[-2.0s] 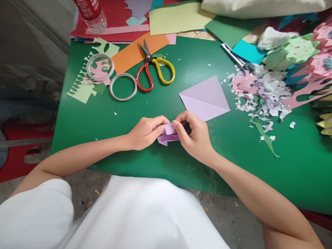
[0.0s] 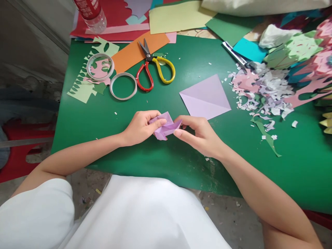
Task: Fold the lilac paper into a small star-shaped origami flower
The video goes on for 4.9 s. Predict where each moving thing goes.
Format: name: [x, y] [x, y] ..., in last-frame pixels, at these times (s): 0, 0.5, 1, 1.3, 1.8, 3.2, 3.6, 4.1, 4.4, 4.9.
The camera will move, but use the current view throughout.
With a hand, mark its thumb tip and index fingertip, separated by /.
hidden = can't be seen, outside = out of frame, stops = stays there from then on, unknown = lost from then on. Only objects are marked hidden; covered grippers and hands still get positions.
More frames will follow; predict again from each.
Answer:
folded lilac origami paper: [165, 127] [167, 123] [167, 127] [163, 132] [163, 134] [163, 135] [165, 135] stops
left hand: [170, 120]/[161, 127] [171, 119]/[165, 113] [169, 125]/[170, 118] [165, 126]/[171, 122] [164, 122]/[170, 125] [163, 121]/[170, 125] [164, 122]/[169, 125] [162, 124]/[171, 126] [165, 125]/[173, 126] [173, 129]/[167, 125]

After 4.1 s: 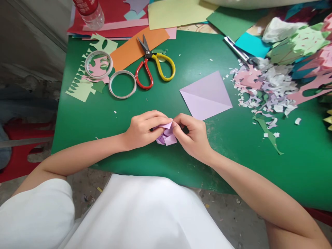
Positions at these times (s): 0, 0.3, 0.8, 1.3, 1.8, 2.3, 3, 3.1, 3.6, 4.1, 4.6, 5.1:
left hand: [162, 122]/[171, 124] [165, 124]/[173, 124] [173, 128]/[167, 124] [172, 119]/[167, 121] [172, 116]/[165, 122] [174, 117]/[164, 123] [171, 118]/[165, 123] [171, 117]/[164, 122] [172, 119]/[166, 123] [172, 122]/[164, 126] [172, 128]/[164, 132] [171, 127]/[164, 129]
right hand: [173, 122]/[174, 131] [173, 121]/[174, 130] [172, 122]/[175, 131] [175, 123]/[178, 132] [173, 125]/[174, 133] [168, 128]/[173, 133] [170, 123]/[173, 131] [171, 123]/[172, 131] [172, 120]/[175, 128] [171, 120]/[174, 127] [168, 121]/[173, 130] [172, 121]/[182, 133]

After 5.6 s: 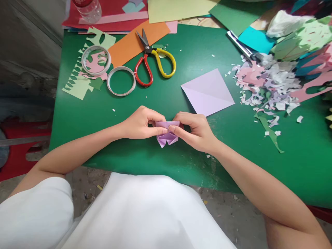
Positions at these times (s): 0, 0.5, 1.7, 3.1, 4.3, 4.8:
left hand: [167, 130]/[159, 133] [161, 123]/[162, 124] [154, 150]/[162, 136] [157, 157]/[168, 134] [160, 165]/[165, 143] [160, 161]/[165, 140]
right hand: [169, 125]/[180, 134] [173, 123]/[173, 121] [178, 138]/[174, 138] [178, 137]/[173, 131] [176, 140]/[177, 141] [175, 133]/[174, 138]

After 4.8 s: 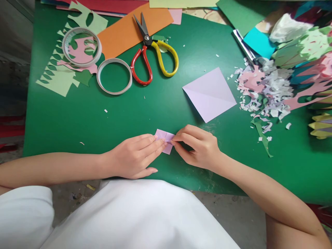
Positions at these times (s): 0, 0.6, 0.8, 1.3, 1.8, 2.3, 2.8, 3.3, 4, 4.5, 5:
folded lilac origami paper: [164, 141] [164, 141] [163, 141] [163, 141] [164, 141] [164, 141] [163, 135] stops
left hand: [158, 168]/[163, 146] [158, 167]/[164, 145] [158, 167]/[163, 144] [157, 166]/[162, 144] [158, 163]/[166, 142] [157, 163]/[164, 142] [156, 157]/[162, 138] [154, 157]/[165, 142] [154, 157]/[164, 142] [153, 157]/[164, 142] [153, 155]/[164, 139]
right hand: [175, 139]/[173, 144] [173, 136]/[173, 140] [173, 135]/[175, 140] [172, 135]/[175, 140] [170, 136]/[176, 135] [178, 135]/[176, 131] [169, 141]/[175, 141] [171, 137]/[173, 134] [173, 134]/[174, 138] [172, 133]/[175, 139] [169, 146]/[171, 146]

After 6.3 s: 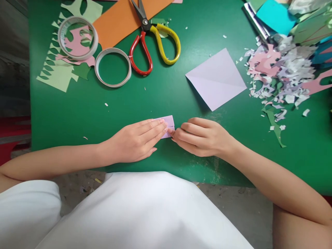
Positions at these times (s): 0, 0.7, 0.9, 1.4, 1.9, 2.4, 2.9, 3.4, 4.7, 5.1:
folded lilac origami paper: [165, 127] [165, 127] [165, 127] [167, 127] [167, 138] stops
left hand: [157, 145]/[166, 129] [161, 151]/[170, 132] [160, 151]/[171, 133] [160, 152]/[170, 130] [159, 151]/[168, 141] [159, 150]/[166, 139] [159, 143]/[165, 141] [160, 143]/[166, 139] stops
right hand: [174, 135]/[176, 137] [176, 137]/[187, 141] [176, 134]/[183, 136] [176, 126]/[168, 122] [177, 141]/[173, 136] [176, 134]/[175, 136] [175, 134]/[174, 136] [175, 134]/[174, 135] [171, 131]/[174, 133] [172, 130]/[174, 133]

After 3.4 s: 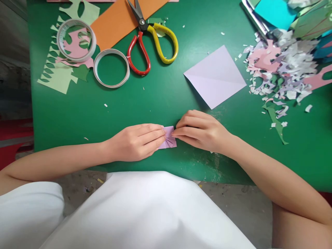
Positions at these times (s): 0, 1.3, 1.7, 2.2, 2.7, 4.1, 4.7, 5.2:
folded lilac origami paper: [167, 138] [167, 138] [167, 138] [167, 138] [167, 138] [161, 132] stops
left hand: [159, 143]/[165, 138] [160, 143]/[168, 137] [159, 142]/[167, 138] [159, 144]/[167, 138] [157, 144]/[167, 138] [158, 143]/[158, 141] [158, 138]/[164, 137] [157, 138]/[161, 136]
right hand: [174, 133]/[173, 134] [170, 130]/[174, 132] [172, 129]/[174, 132] [171, 129]/[174, 132] [173, 127]/[174, 122] [172, 129]/[173, 131] [172, 130]/[172, 132] [169, 142]/[173, 142]

